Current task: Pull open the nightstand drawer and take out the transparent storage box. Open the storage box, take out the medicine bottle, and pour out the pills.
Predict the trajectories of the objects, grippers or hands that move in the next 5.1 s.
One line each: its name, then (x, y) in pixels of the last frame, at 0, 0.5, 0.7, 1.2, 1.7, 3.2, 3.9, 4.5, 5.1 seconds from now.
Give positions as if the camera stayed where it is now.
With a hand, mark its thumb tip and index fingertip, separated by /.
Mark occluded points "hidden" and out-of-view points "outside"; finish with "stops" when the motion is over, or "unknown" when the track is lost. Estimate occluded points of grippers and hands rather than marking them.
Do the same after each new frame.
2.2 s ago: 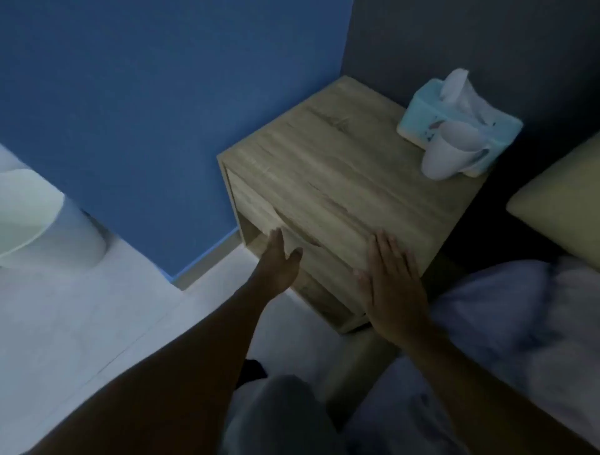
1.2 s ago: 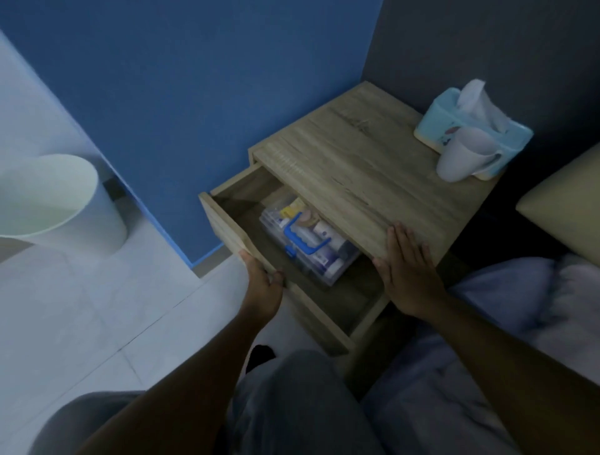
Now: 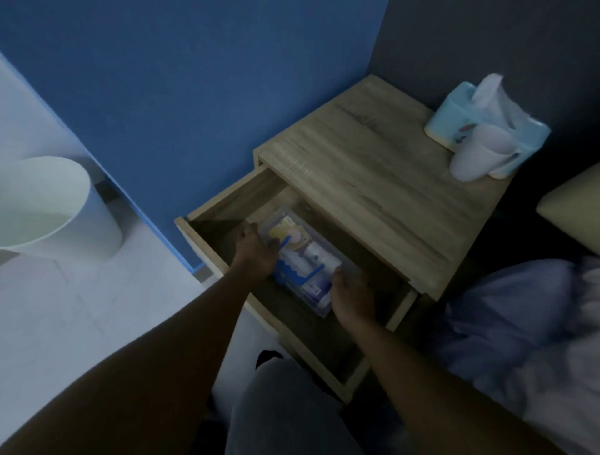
clear storage box with blue handle: (305, 261) (335, 257) (365, 191) (373, 148) (382, 141) (373, 142) (366, 146) (367, 149) (360, 151)
left hand: (277, 239)/(260, 225) (282, 186)/(247, 173) (291, 130)/(250, 119) (324, 130)/(299, 130) (336, 150)/(322, 113) (352, 167)/(338, 158) (321, 195)/(319, 171) (315, 186)/(318, 143) (315, 170)/(319, 141)
right hand: (339, 269)/(350, 268) (364, 242)/(371, 238) (400, 184)/(400, 187) (418, 151)/(413, 160) (385, 164)/(404, 122) (375, 185)/(380, 136) (381, 195)/(381, 137) (442, 102)/(469, 53) (404, 127)/(412, 96)

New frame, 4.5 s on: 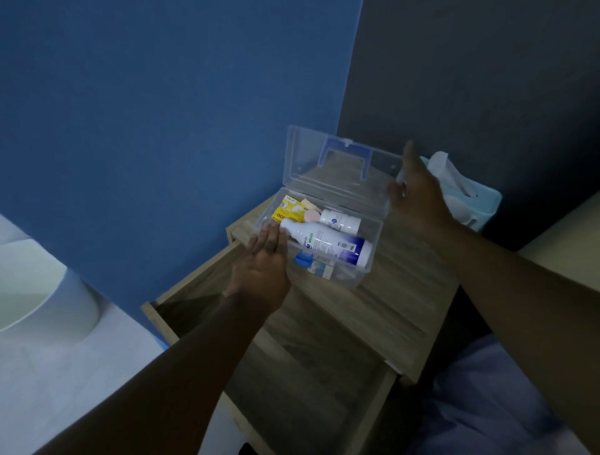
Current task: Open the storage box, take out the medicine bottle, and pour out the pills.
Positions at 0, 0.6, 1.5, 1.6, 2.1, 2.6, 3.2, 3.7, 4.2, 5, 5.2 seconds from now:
small clear pill jar: hidden hidden hidden hidden (344, 259) (402, 278) (412, 279) (409, 276) (408, 274) (388, 305) (387, 304)
round pink jar lid: (312, 216) (312, 216) (300, 201) (304, 210) (357, 256) (426, 282) (443, 278) (467, 248) (489, 222) (420, 320) (417, 324)
left hand: (281, 264)/(282, 224) (278, 251)/(282, 222) (279, 259)/(282, 222) (280, 251)/(284, 223) (354, 270)/(347, 244) (420, 310)/(411, 267) (428, 287)/(446, 285) (412, 291)/(442, 292) (399, 288)/(414, 261) (401, 304)/(392, 292) (397, 306)/(389, 291)
right hand: (391, 184)/(407, 143) (361, 206)/(364, 179) (295, 202)/(304, 206) (300, 210)/(303, 194) (355, 259)/(349, 246) (420, 286)/(415, 270) (435, 290)/(418, 255) (429, 300)/(410, 246) (482, 239)/(464, 196) (415, 326)/(415, 318) (414, 332)/(416, 312)

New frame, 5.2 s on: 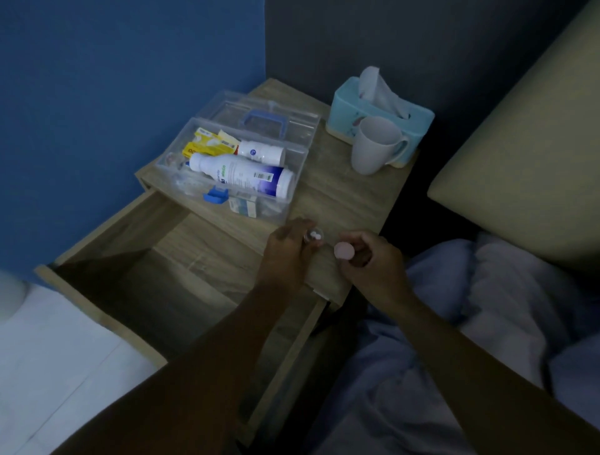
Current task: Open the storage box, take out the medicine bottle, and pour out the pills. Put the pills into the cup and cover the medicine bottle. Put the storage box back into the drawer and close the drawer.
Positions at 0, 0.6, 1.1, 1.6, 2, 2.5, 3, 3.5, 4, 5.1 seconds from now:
white mug: (376, 145) (376, 145) (369, 145) (368, 145) (369, 143) (346, 185) (344, 200) (320, 194) stops
left hand: (321, 234)/(315, 221) (298, 263)/(292, 235) (292, 274)/(292, 244) (290, 273)/(292, 245) (292, 272)/(293, 244) (297, 262)/(292, 235) (298, 262)/(291, 240) (212, 258)/(203, 223) (170, 207)/(165, 155) (161, 176)/(150, 108)
right hand: (340, 259)/(343, 240) (369, 250)/(375, 221) (364, 152)/(381, 118) (362, 160)/(383, 116) (357, 162)/(377, 120) (330, 207)/(358, 160) (328, 225)/(355, 175) (331, 171)/(350, 146) (285, 116)/(315, 123) (260, 188)/(275, 155)

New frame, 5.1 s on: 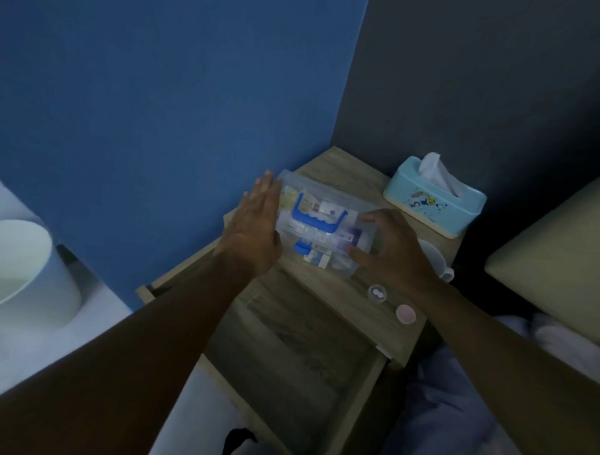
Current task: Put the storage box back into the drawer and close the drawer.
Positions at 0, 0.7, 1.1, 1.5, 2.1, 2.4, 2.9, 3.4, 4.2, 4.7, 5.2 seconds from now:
clear storage box with blue handle: (322, 223) (318, 221) (319, 221) (319, 222) (319, 220) (319, 221) (318, 224) (311, 225) (274, 323) (272, 333) (275, 339)
left hand: (268, 227)/(273, 176) (276, 245)/(287, 197) (308, 241)/(293, 197) (309, 238)/(288, 198) (303, 243)/(286, 204) (303, 240)/(285, 205) (289, 212)/(270, 187) (272, 202)/(260, 215) (236, 286)/(218, 297) (235, 300)/(233, 302) (243, 312)/(234, 290)
right hand: (346, 247)/(361, 221) (348, 251)/(351, 224) (347, 253)/(353, 224) (347, 253)/(352, 226) (346, 253)/(352, 225) (348, 253)/(353, 225) (341, 226)/(348, 228) (353, 206)/(364, 214) (325, 327)/(333, 310) (307, 344)/(325, 324) (327, 365)/(324, 329)

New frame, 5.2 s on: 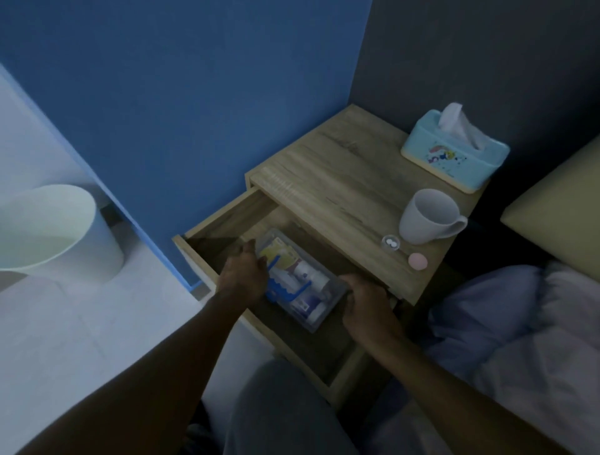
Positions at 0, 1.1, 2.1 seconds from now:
wooden nightstand drawer: (281, 291) (291, 272) (309, 252)
left hand: (266, 256)/(258, 238) (283, 271)/(253, 250) (318, 238)/(295, 221)
right hand: (342, 301)/(340, 272) (387, 291)/(374, 265) (392, 297)/(377, 264)

